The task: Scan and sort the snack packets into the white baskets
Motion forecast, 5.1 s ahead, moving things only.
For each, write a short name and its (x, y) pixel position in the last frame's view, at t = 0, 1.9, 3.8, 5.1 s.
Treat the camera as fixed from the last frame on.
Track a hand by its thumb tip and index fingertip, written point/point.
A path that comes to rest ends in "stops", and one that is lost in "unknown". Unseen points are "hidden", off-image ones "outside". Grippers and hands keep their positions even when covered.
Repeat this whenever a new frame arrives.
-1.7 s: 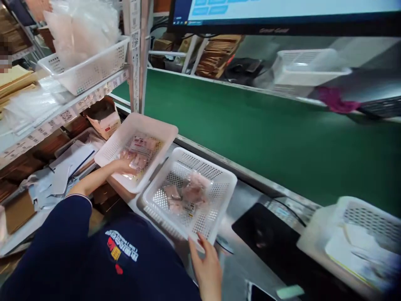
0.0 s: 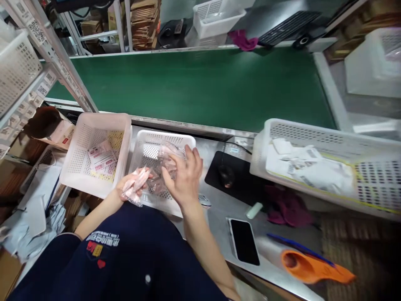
flat pink-and-white labelled packet: (100, 156) (90, 129) (130, 149) (173, 174)
bunch of pink snack packets: (137, 184) (166, 167) stops
left hand: (140, 174)/(148, 170) (90, 143)/(91, 140) (121, 148)/(114, 147) (159, 190)/(165, 191)
right hand: (161, 170)/(162, 160) (176, 199)/(173, 190) (165, 178)/(167, 181) (198, 204)/(202, 199)

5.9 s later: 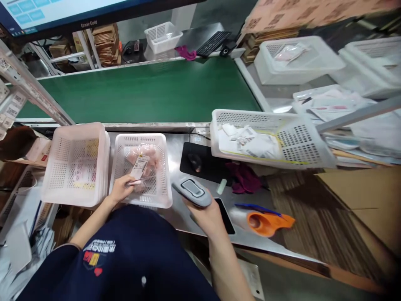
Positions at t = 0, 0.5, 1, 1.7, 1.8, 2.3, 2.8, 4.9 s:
white perforated basket: (140, 170) (140, 170) (141, 172) (91, 116) (86, 115) (63, 106) (184, 125) (143, 171)
flat pink-and-white labelled packet: (138, 169) (135, 178) (144, 172) (60, 185) (60, 184) (50, 184) (128, 171) hidden
bunch of pink snack packets: (144, 156) (144, 156) (144, 156) (93, 125) (91, 128) (75, 173) stops
left hand: (131, 187)/(136, 183) (130, 176)/(130, 172) (143, 170)/(142, 167) (55, 193)/(52, 192) (55, 194)/(51, 193) (48, 191)/(48, 188) (117, 170)/(112, 164) unknown

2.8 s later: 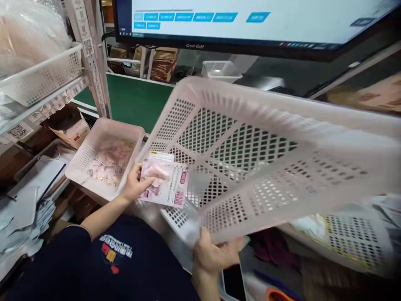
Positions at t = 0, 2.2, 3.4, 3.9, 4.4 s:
white perforated basket: (251, 163) (171, 189) stops
bunch of pink snack packets: (110, 163) (110, 163) (112, 167) (107, 170) (146, 183)
small bunch of pink snack packets: hidden (181, 188) (190, 171) stops
right hand: (203, 225)/(210, 227) (170, 185)/(166, 180) (184, 181)/(199, 172) (170, 193)/(173, 182) (140, 194)/(145, 174)

